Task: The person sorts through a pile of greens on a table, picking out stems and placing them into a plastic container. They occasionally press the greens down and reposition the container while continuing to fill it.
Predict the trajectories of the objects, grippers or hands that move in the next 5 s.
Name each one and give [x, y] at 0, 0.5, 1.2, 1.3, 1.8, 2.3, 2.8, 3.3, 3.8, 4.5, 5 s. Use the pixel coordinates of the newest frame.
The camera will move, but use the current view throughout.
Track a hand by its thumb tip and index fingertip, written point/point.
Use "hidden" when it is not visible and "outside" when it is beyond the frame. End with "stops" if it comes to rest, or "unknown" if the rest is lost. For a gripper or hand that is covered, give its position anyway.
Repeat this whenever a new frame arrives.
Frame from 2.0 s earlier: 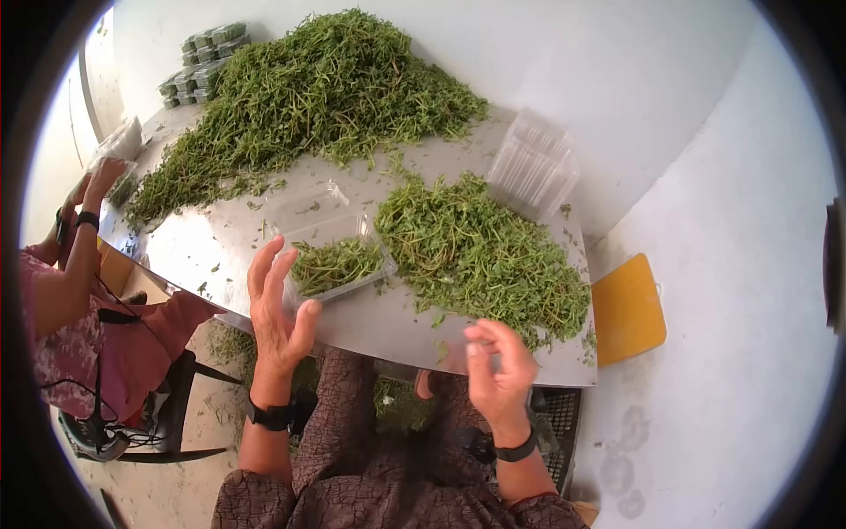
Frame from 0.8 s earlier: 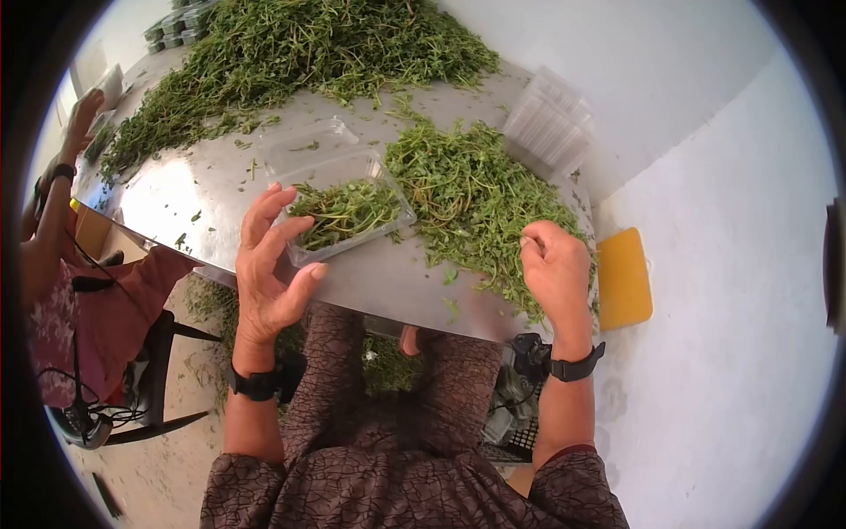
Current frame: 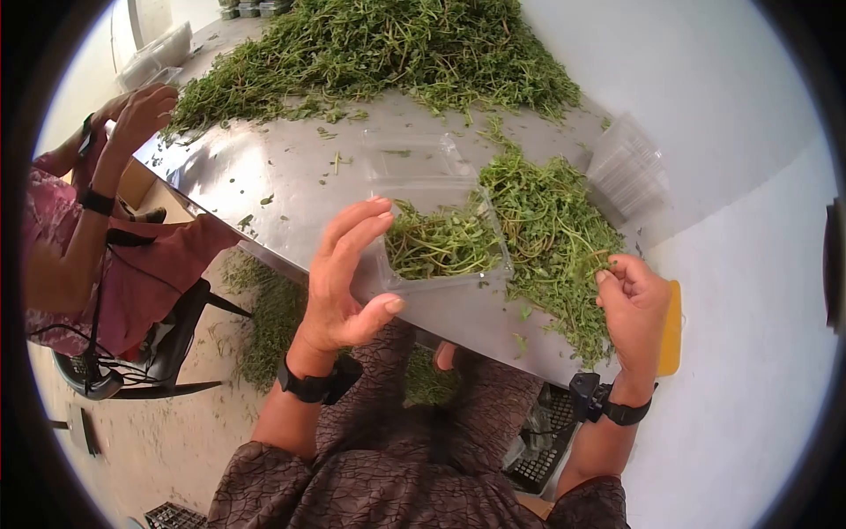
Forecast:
thin green sprig: [590, 259] [453, 232] hidden hidden hidden hidden hidden hidden hidden hidden hidden
left hand: [403, 301]/[388, 215] [407, 298]/[382, 210] [408, 292]/[388, 217] [406, 293]/[391, 218] [407, 290]/[395, 230] stops
right hand: [601, 277]/[601, 274] [482, 243]/[482, 218] [439, 288]/[436, 255] [487, 272]/[486, 241] [581, 328]/[592, 328] [615, 308]/[614, 313] [570, 261]/[584, 266] [610, 268]/[608, 267] [578, 246]/[572, 246] [600, 293]/[601, 281] [588, 335]/[593, 330]

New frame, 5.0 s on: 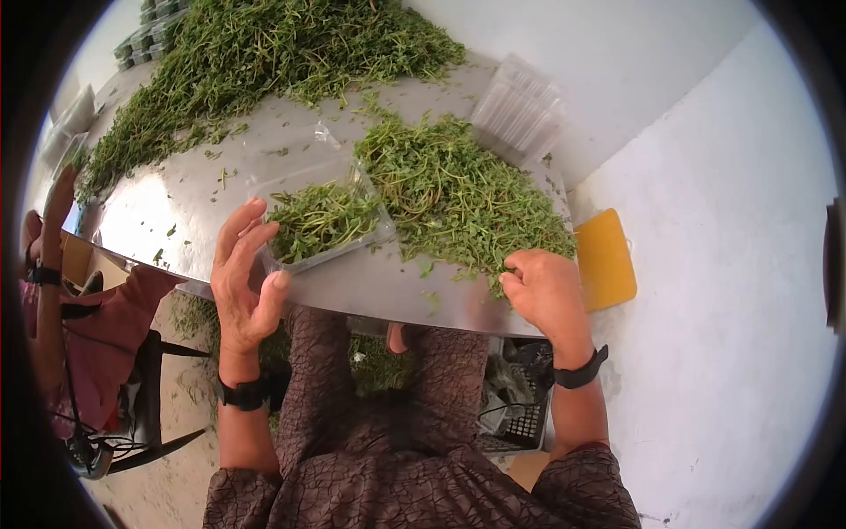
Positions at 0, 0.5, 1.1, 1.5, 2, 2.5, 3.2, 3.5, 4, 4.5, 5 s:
right hand: [508, 277]/[513, 270] [516, 273]/[520, 277] [509, 239]/[516, 243] [517, 243]/[518, 248] [490, 260]/[501, 263] [519, 204]/[522, 202] [506, 211]/[503, 209] [509, 214]/[498, 196] [506, 227]/[497, 208] [516, 210]/[520, 213] [456, 154]/[449, 149]

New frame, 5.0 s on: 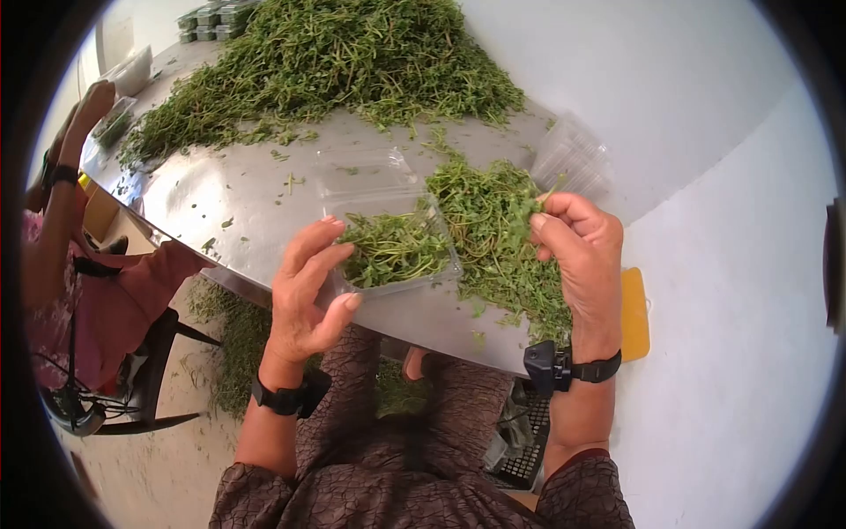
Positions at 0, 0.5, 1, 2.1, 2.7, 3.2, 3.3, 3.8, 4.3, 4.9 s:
leafy green sprig: [526, 218] [427, 246] hidden hidden hidden hidden hidden hidden hidden hidden
left hand: [354, 298]/[346, 249] [357, 297]/[340, 236] [359, 297]/[346, 245] [355, 297]/[353, 258] [352, 299]/[351, 256] [323, 285]/[329, 236] [322, 282]/[328, 235] [324, 279]/[337, 237] [327, 278]/[333, 230] [357, 295]/[347, 250]
right hand: [535, 216]/[529, 210] [463, 232]/[454, 222] [399, 275]/[391, 241] [361, 209]/[342, 197] [378, 201]/[370, 189] [365, 243]/[359, 227] [362, 247]/[357, 231] [365, 253]/[361, 242] [409, 237]/[402, 216] [365, 205]/[344, 185]

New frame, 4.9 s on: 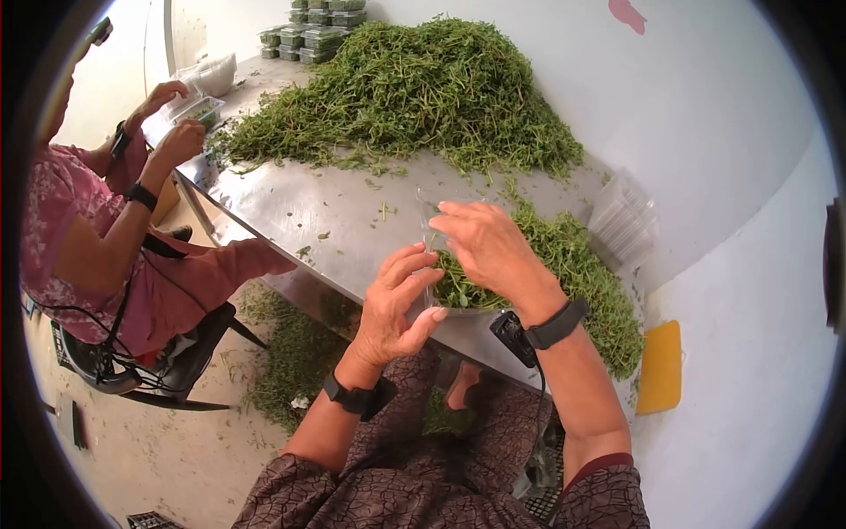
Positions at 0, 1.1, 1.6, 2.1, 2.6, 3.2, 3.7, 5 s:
long bare green stem: hidden [475, 316] [499, 380] [498, 412] [526, 407] hidden hidden hidden
left hand: [442, 314]/[439, 275] [431, 327]/[425, 270] [468, 387]/[477, 388] [491, 418]/[495, 414] [518, 399]/[517, 406] [491, 347]/[507, 344] [468, 281]/[476, 251] [431, 317]/[447, 310]
right hand: [455, 239]/[439, 221] [519, 315]/[522, 310] [524, 386]/[532, 375] [508, 426]/[508, 415] [535, 408]/[542, 400] [539, 397]/[545, 386] [561, 385]/[559, 381] [567, 288]/[573, 297]

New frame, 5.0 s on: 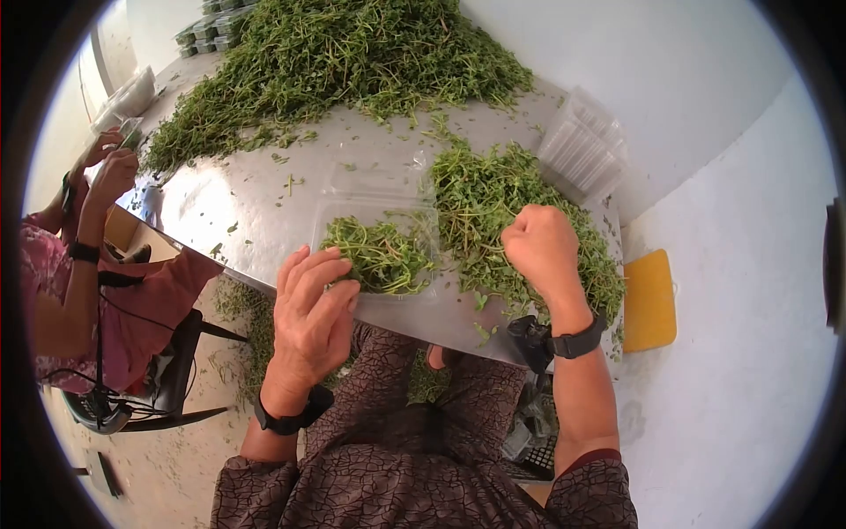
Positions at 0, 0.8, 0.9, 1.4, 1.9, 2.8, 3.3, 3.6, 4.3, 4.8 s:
leafy sprig with reddish stem: hidden [506, 280] [509, 294] [498, 338] [488, 356] [491, 330] [414, 225] [405, 238] hidden hidden
left hand: [341, 296]/[352, 287] [454, 356]/[472, 324] [454, 356]/[478, 329] [461, 381]/[474, 353] [455, 395]/[460, 381] [416, 367]/[429, 359] [387, 366]/[400, 351] [371, 352]/[387, 339] [356, 272]/[371, 248] [350, 265]/[371, 235]
right hand: [514, 233]/[523, 243] [515, 296]/[513, 298] [514, 316]/[511, 314] [507, 358]/[510, 353] [501, 372]/[488, 337] [496, 350]/[494, 328] [435, 232]/[434, 219] [441, 235]/[442, 212] [402, 267]/[416, 239] [507, 260]/[518, 223]

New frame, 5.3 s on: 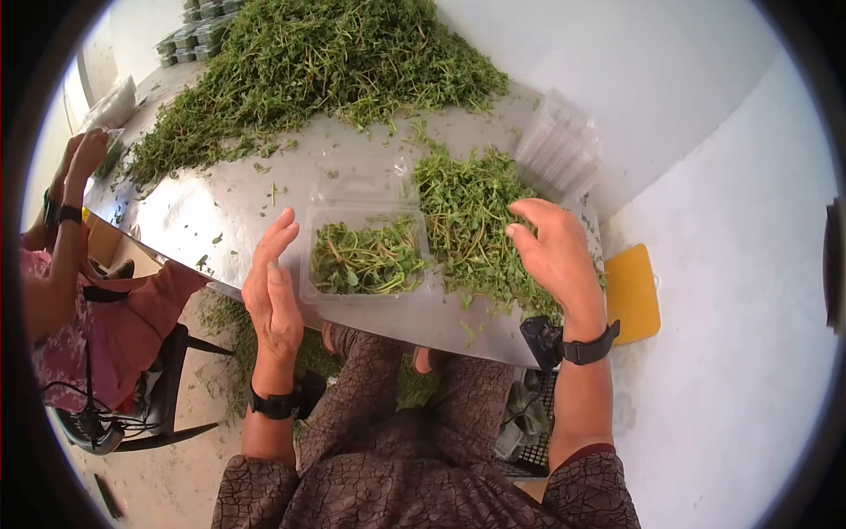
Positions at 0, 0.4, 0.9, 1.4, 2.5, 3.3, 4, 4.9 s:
small bunch of leafy greens: hidden hidden hidden [473, 174] [495, 176] [372, 213] [347, 243] hidden
left hand: [278, 263]/[295, 228] [294, 264]/[306, 228] [297, 270]/[313, 232] [302, 269]/[311, 235] [306, 269]/[310, 237] [298, 269]/[307, 231] [303, 273]/[302, 222] [309, 295]/[318, 232]
right hand: [515, 229]/[517, 209] [471, 182]/[465, 160] [443, 181]/[437, 174] [487, 173]/[480, 168] [513, 168]/[509, 162] [404, 203]/[393, 197] [377, 279]/[366, 245] [425, 234]/[417, 208]

